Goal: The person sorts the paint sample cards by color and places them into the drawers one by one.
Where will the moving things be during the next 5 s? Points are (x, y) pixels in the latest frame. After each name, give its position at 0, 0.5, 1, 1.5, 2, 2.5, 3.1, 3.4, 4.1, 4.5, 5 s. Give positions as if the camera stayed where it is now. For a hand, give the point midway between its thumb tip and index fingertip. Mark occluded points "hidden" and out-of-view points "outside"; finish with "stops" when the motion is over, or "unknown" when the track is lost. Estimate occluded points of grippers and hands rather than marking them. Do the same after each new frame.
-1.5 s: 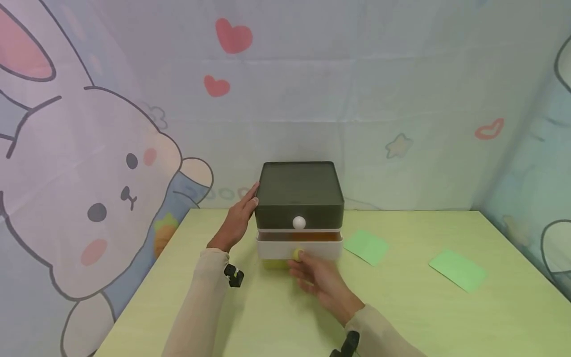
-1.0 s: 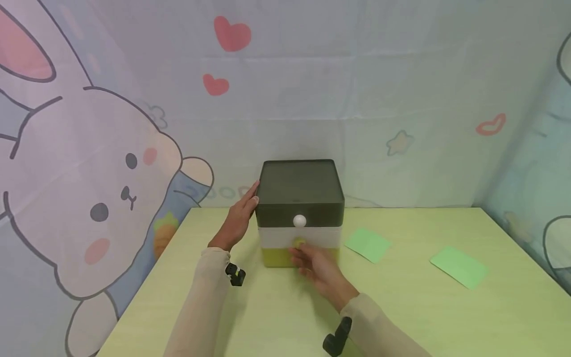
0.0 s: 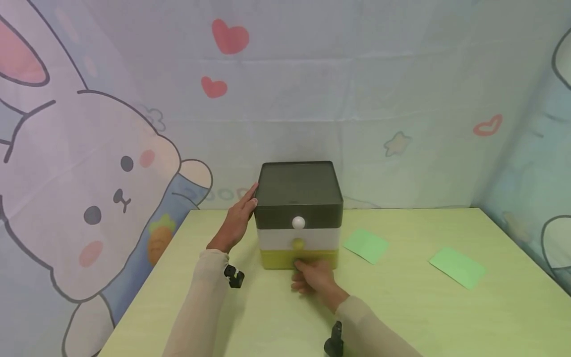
yellow-green drawer with dark knob: (299, 260) (300, 265) (302, 280) stops
right hand: (293, 262) (292, 272) (295, 304) (308, 315) (358, 257) (351, 238) (357, 242) (359, 245) (362, 248) (366, 250) (370, 253)

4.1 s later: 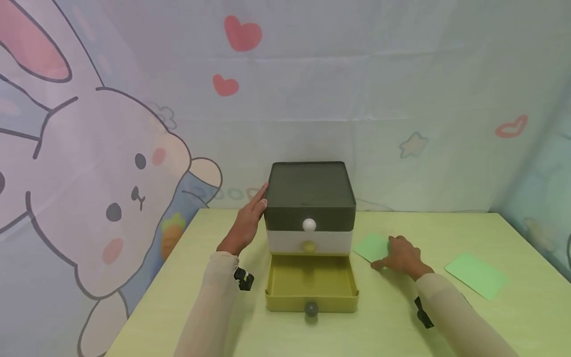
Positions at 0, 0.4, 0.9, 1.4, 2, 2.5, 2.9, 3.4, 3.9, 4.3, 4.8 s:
light green paint sample card: (376, 248) (380, 249) (385, 256) (376, 266) (336, 284) (324, 279) (319, 276) stops
right hand: (374, 249) (379, 251) (383, 255) (372, 263) (340, 285) (331, 282) (329, 278) (334, 275) (380, 267) (429, 263) (457, 264)

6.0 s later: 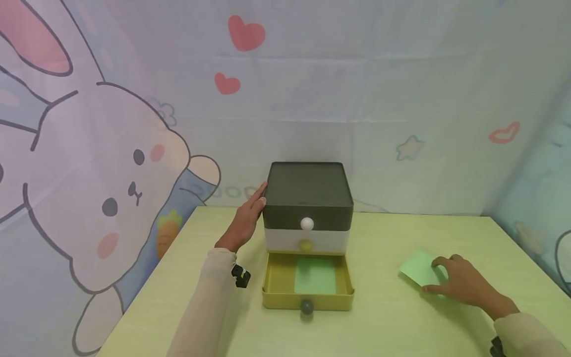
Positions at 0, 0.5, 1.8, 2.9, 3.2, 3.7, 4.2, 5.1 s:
light green paint sample card: (425, 272) (386, 270) (321, 280) (318, 273) (317, 271) (317, 271) (317, 271) hidden
right hand: (416, 272) (382, 271) (322, 279) (321, 272) (317, 290) (303, 304) (299, 287) unknown

